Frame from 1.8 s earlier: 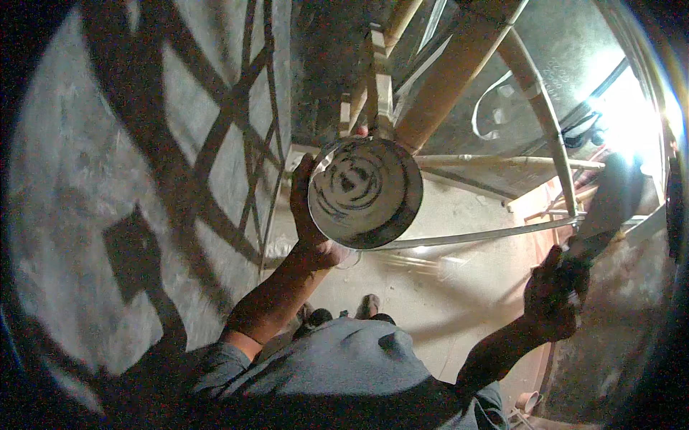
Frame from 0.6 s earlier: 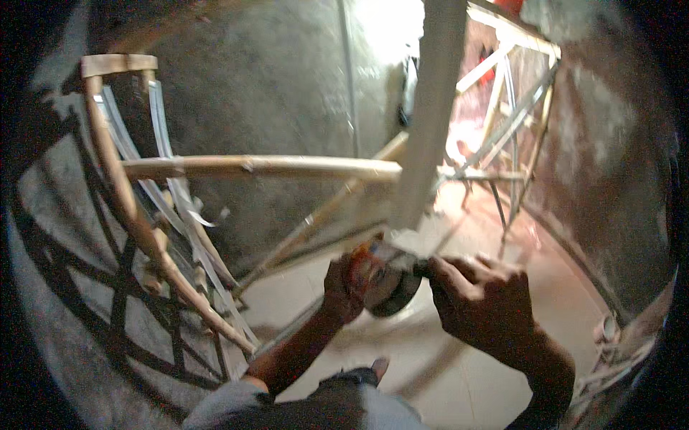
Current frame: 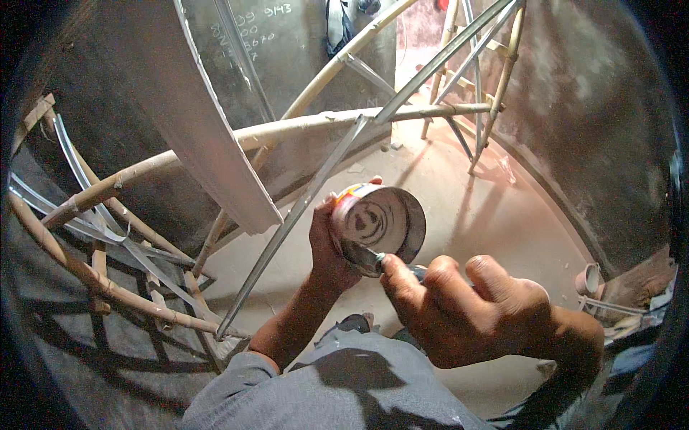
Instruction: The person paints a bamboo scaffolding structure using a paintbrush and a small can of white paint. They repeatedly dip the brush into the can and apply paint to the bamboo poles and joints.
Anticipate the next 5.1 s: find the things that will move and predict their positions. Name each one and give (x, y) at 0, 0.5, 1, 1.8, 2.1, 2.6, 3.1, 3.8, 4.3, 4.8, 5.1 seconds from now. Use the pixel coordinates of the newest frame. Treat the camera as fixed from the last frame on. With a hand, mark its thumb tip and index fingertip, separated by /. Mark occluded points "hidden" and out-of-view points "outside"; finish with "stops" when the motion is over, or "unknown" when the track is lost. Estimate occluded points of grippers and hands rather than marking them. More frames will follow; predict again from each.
small can with colorful label: (378, 227) (415, 229) (407, 248) (363, 230) (345, 249) (325, 266) (316, 278) (308, 257) (303, 264) (313, 264) (320, 267)
putty knife with green-black handle: (384, 264) (484, 198) (485, 235) (433, 232) (427, 272) (429, 265) (409, 281) (385, 270) (401, 267) (389, 297) (395, 284)
left hand: (329, 194)/(377, 180) (365, 221)/(384, 186) (351, 246)/(371, 202) (297, 239)/(321, 204) (272, 254)/(300, 200) (254, 284)/(270, 214) (261, 317)/(248, 229) (238, 287)/(240, 210) (232, 284)/(246, 205) (240, 284)/(259, 207) (249, 283)/(271, 205)
right hand: (428, 284)/(411, 262) (502, 211)/(500, 192) (507, 240)/(501, 222) (464, 247)/(450, 243) (468, 271)/(451, 266) (460, 264)/(453, 244) (437, 289)/(432, 269) (429, 284)/(410, 258) (440, 274)/(428, 253) (426, 309)/(437, 300) (433, 291)/(431, 285)

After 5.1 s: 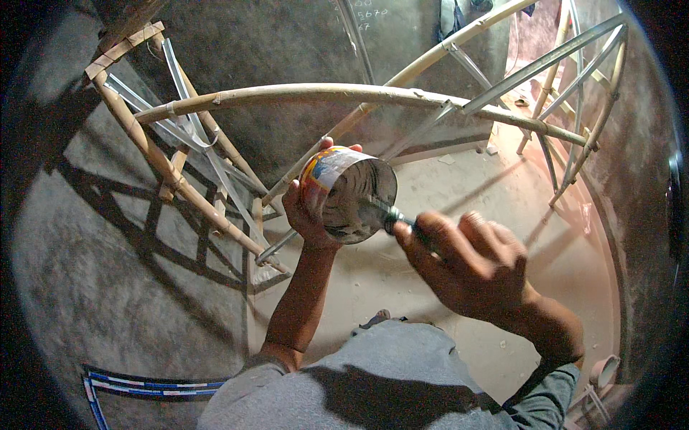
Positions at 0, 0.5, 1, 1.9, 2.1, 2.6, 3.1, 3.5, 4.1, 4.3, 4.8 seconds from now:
small can with colorful label: (347, 195) (358, 181) (358, 198) (240, 186) (221, 199) (214, 215) (220, 212) (212, 210) (187, 183) (188, 188) (191, 194)
putty knife with green-black handle: (390, 218) (422, 180) (390, 266) (223, 46) outside outside outside outside (178, 193) (194, 178) (212, 206)
left hand: (285, 183)/(327, 136) (299, 171)/(338, 126) (296, 194)/(332, 133) (211, 189)/(226, 163) (198, 206)/(209, 185) (194, 222)/(202, 204) (200, 217)/(207, 201) (194, 218)/(201, 200) (163, 189)/(176, 166) (168, 189)/(181, 167) (167, 197)/(179, 170)
right hand: (422, 243)/(420, 234) (451, 203)/(443, 181) (407, 266)/(390, 280) (228, 71)/(225, 68) (164, 2)/outside outside outside (162, 8)/outside (190, 190)/(182, 182) (205, 179)/(194, 171) (213, 207)/(223, 213)

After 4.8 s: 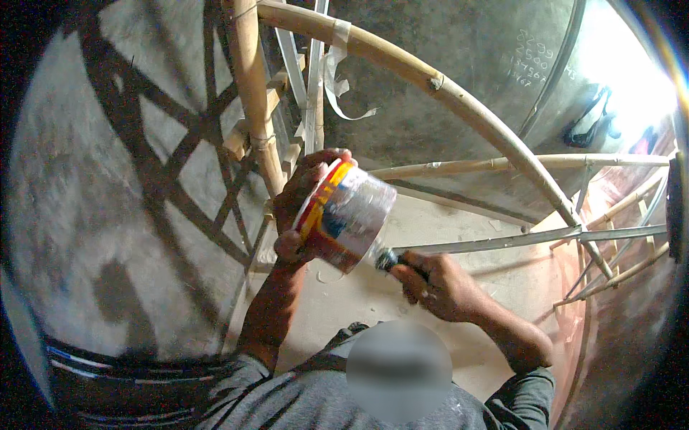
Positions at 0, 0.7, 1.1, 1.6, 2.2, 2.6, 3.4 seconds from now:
small can with colorful label: (346, 215) (333, 201) (329, 228) (355, 234) (531, 310) (580, 353) (629, 333)
putty knife with green-black handle: (385, 259) (492, 107) hidden hidden (502, 422) outside outside
left hand: (290, 197)/(325, 152) (294, 207)/(316, 172) (285, 228)/(305, 203) (317, 231)/(338, 212) (537, 277)/(551, 274) (584, 334)/(588, 337) (632, 323)/(630, 332)
right hand: (400, 270)/(402, 279) (524, 141)/(475, 115) unknown

